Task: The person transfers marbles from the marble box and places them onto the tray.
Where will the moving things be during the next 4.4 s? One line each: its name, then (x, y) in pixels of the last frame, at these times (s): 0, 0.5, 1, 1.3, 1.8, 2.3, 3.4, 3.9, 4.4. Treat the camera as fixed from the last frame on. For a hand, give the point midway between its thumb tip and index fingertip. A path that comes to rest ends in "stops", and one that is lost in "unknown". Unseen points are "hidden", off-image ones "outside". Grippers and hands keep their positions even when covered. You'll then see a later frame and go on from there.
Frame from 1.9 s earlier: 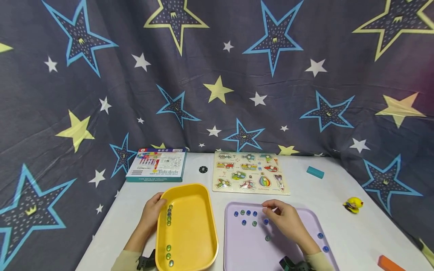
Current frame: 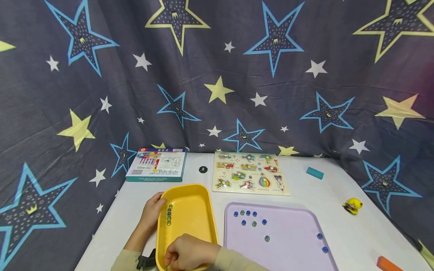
green glass marble: (181, 251) (197, 235) (215, 218) (240, 216) (275, 213) (273, 217) hidden (284, 230) (284, 230)
right hand: (176, 269) (180, 250) (219, 218) (248, 212) (282, 213) (278, 217) (254, 209) (181, 243) (175, 265)

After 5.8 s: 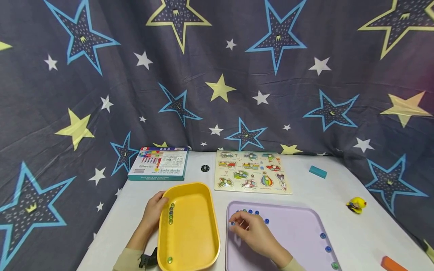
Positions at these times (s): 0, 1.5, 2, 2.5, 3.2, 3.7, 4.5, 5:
green glass marble: (170, 260) (170, 260) (170, 260) (170, 260) hidden hidden (238, 221) (249, 226)
right hand: (236, 227) (248, 220) (199, 233) (179, 248) (178, 269) (178, 260) (241, 224) (253, 231)

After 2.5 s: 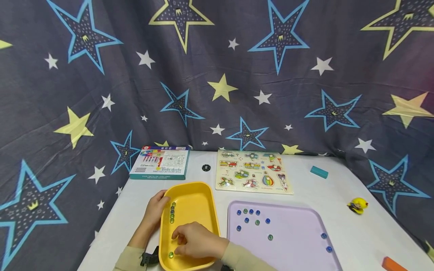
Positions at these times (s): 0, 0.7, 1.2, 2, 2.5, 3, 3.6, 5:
green glass marble: (171, 254) hidden hidden (241, 221) (251, 226) (248, 228) (248, 230) (270, 248)
right hand: (180, 248) (180, 268) (180, 259) (243, 224) (254, 231) (252, 233) (252, 233) (186, 224)

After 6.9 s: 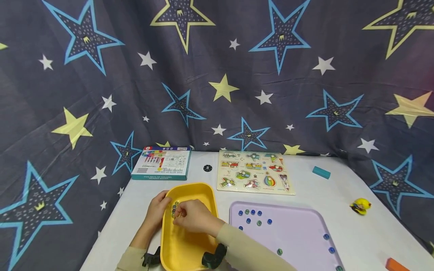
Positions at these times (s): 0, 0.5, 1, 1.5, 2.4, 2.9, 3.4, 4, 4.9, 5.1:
green glass marble: hidden hidden (253, 222) (252, 229) (252, 231) hidden hidden (274, 244) stops
right hand: (181, 222) (223, 221) (259, 227) (257, 232) (257, 233) (254, 223) (202, 215) (184, 214) (179, 219) (179, 219)

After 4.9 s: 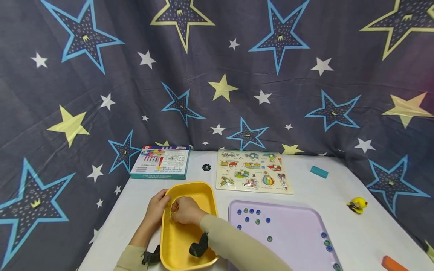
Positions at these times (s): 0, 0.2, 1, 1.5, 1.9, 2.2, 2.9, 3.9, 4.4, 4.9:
green glass marble: (172, 214) (172, 214) (189, 203) (229, 214) (254, 218) (254, 221) (248, 226) (254, 230) (261, 234) (261, 234)
blue glass marble: (175, 208) (175, 208) (175, 208) (175, 208) (175, 208) (175, 208) (175, 208) (175, 208) (175, 208) (172, 217)
right hand: (178, 218) (178, 218) (195, 205) (234, 218) (259, 220) (259, 224) (252, 230) (237, 214) (187, 209) (179, 220)

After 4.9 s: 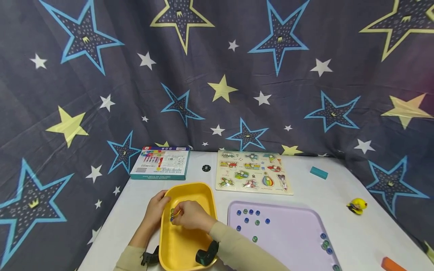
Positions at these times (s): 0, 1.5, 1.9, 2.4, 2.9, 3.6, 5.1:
blue glass marble: (172, 219) hidden (207, 212) (251, 210) (252, 219) (246, 227) (256, 236)
right hand: (179, 221) (182, 223) (211, 215) (255, 212) (257, 223) (253, 231) (196, 225)

